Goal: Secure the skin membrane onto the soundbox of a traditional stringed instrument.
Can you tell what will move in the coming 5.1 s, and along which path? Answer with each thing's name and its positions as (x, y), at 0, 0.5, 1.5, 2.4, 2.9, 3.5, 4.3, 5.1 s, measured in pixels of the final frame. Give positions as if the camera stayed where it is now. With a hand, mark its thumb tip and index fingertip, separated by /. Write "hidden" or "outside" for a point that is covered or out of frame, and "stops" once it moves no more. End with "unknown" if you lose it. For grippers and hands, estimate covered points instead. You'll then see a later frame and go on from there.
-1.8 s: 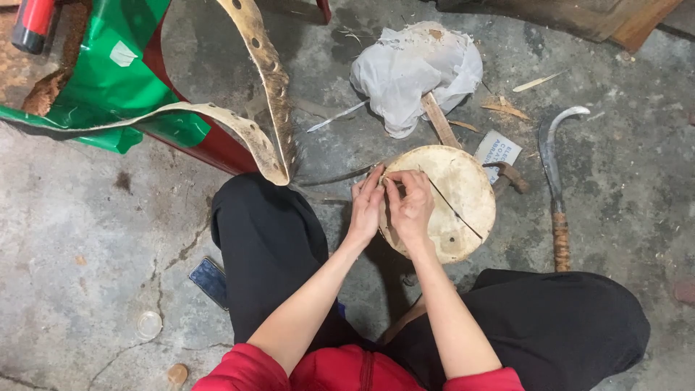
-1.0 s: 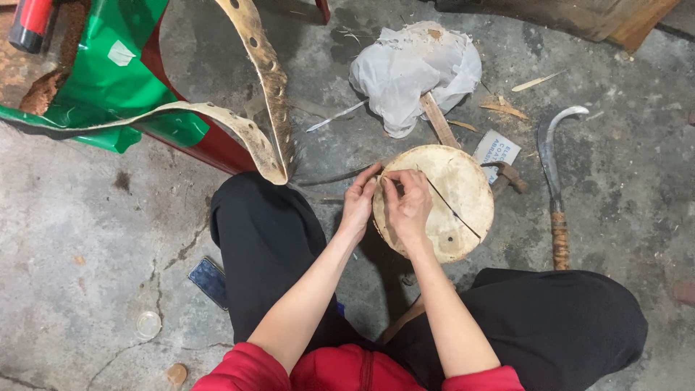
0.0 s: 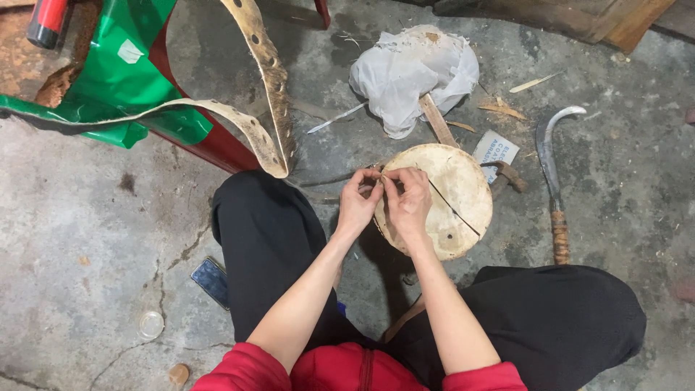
right hand: (384, 178)/(385, 179) (381, 180)/(383, 182) (380, 178)/(383, 177) (517, 199)/(518, 190) (504, 224)/(482, 216) (499, 225)/(477, 225) (489, 199)/(498, 188) (386, 181)/(386, 181)

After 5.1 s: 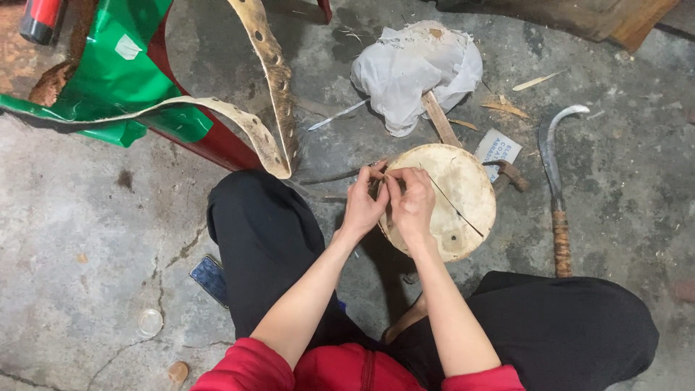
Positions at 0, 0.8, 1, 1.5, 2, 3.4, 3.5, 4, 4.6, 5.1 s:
small bamboo pin: hidden hidden hidden hidden hidden (403, 185) (400, 184) (389, 180) stops
right hand: (389, 178)/(389, 179) (408, 172)/(406, 169) (515, 187)/(512, 183) (506, 213)/(503, 216) (504, 218)/(502, 221) (407, 188)/(406, 185) (404, 186)/(404, 181) (395, 182)/(393, 179) (392, 182)/(390, 180) (390, 178)/(391, 177)

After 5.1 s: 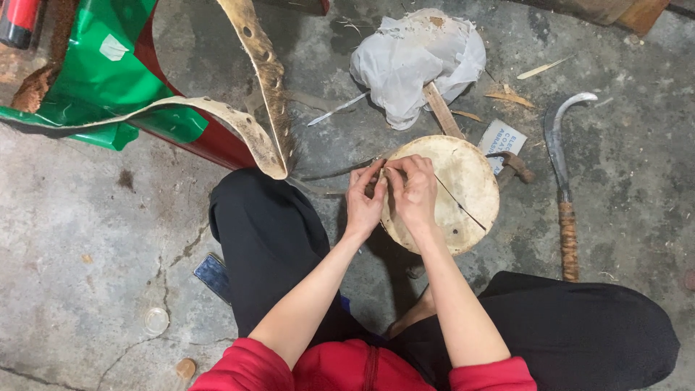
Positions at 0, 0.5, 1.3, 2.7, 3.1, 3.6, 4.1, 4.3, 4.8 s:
left hand: (385, 181)/(382, 161) (384, 179)/(378, 173) (383, 179)/(378, 175) (384, 179)/(379, 175) (382, 178)/(377, 171) (374, 175)/(376, 168) (380, 176)/(378, 172) (378, 178)/(377, 172) (385, 184)/(394, 158)
right hand: (388, 169)/(388, 168) (387, 168)/(387, 168) (387, 168)/(389, 168) (385, 167)/(385, 168) (385, 167)/(385, 166) (386, 167)/(386, 167) (388, 168)/(390, 167) (484, 176)/(482, 165) (513, 241)/(513, 242)

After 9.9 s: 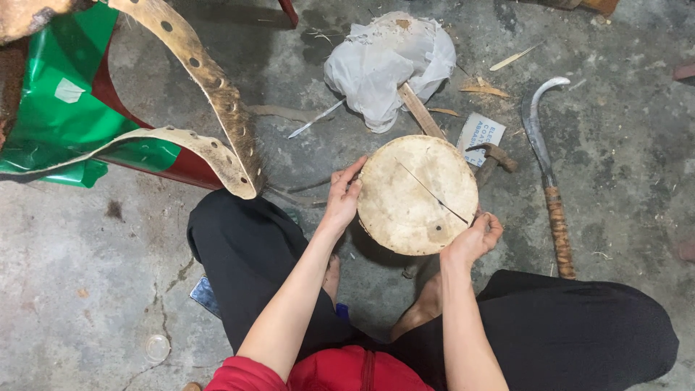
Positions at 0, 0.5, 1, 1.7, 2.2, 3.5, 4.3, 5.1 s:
small bamboo pin: hidden hidden hidden (500, 209) (385, 191) (359, 175) stops
left hand: (358, 183)/(361, 158) (357, 181)/(361, 157) (358, 181)/(362, 158) (359, 181)/(363, 157) (358, 180)/(362, 156) (359, 182)/(348, 163) (359, 178)/(356, 174) (358, 178)/(356, 174)
right hand: (489, 216)/(488, 217) (489, 215)/(488, 216) (504, 217)/(504, 218) (516, 212)/(488, 226) (391, 192)/(390, 194) (364, 175)/(371, 180) (363, 171)/(368, 175) (366, 170)/(370, 173)

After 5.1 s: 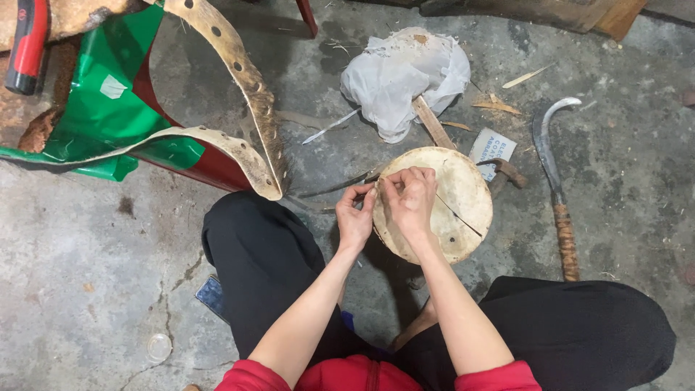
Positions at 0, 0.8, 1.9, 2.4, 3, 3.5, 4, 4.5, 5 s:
right hand: (385, 183)/(389, 187) (380, 183)/(387, 188) (384, 182)/(389, 187) (519, 237)/(509, 236) (514, 229)/(503, 231) (511, 226)/(499, 232) (512, 227)/(499, 232) (514, 221)/(502, 229) (514, 221)/(502, 227)

